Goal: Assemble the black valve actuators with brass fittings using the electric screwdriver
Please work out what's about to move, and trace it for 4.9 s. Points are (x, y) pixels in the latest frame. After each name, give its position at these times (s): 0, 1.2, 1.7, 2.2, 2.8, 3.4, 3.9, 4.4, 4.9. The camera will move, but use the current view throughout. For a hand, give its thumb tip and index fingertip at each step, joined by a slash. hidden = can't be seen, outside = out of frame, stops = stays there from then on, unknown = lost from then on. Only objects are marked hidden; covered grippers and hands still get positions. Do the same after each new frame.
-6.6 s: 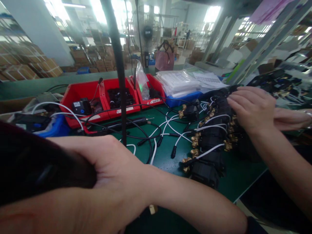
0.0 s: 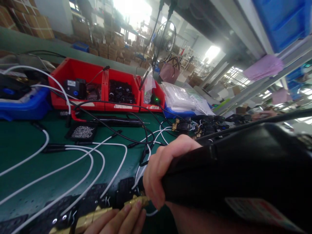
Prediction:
black electric screwdriver: hidden (145, 83) (117, 91) (119, 96) stops
black actuator with brass fitting: hidden hidden hidden hidden outside (31, 209) outside stops
black actuator with brass fitting: hidden outside outside outside (38, 231) (76, 199) (8, 227) (8, 227) (30, 211)
black actuator with brass fitting: (58, 220) (58, 220) (58, 220) (58, 220) (58, 220) (58, 220) (58, 220) (87, 215) (87, 183)
black actuator with brass fitting: (94, 211) (94, 211) (94, 211) (94, 211) (94, 211) (94, 211) (94, 211) (118, 195) (110, 177)
black actuator with brass fitting: hidden (128, 210) (128, 210) (128, 210) (128, 210) (128, 210) (128, 210) (138, 200) (130, 172)

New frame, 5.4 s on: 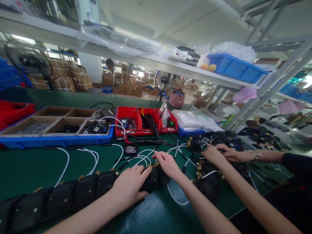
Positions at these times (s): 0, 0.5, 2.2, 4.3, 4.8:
black actuator with blue knob: (97, 129) (97, 129) (92, 206) outside outside
black actuator with brass fitting: (150, 180) (152, 174) (153, 171) stops
black tweezers: hidden hidden hidden (166, 115) outside
left hand: (144, 194)/(152, 168) (146, 182)/(152, 164) outside/(70, 206) outside outside
right hand: (152, 157)/(153, 157) (165, 180)/(156, 162) (81, 217)/(97, 194) (165, 112)/(167, 113) outside

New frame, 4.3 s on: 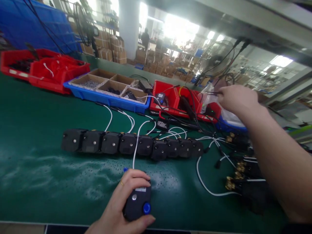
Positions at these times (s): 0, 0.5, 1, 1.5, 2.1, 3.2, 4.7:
black actuator with blue knob: (138, 200) (138, 206) (138, 201) (140, 203) (141, 204) (143, 203) (150, 196)
black tweezers: (214, 94) (183, 222) (172, 228) (165, 223) (164, 216) (141, 224) (163, 229)
left hand: (150, 210)/(149, 188) (151, 218)/(150, 197) (143, 206)/(150, 202) (147, 205)/(153, 194) (147, 207)/(153, 195) (149, 213)/(157, 195) (155, 203)/(160, 191)
right hand: (214, 89)/(215, 91) (176, 215)/(167, 211) (174, 226)/(162, 229) (181, 226)/(171, 232) (174, 217)/(176, 232) (153, 221)/(145, 221) (157, 211)/(151, 215)

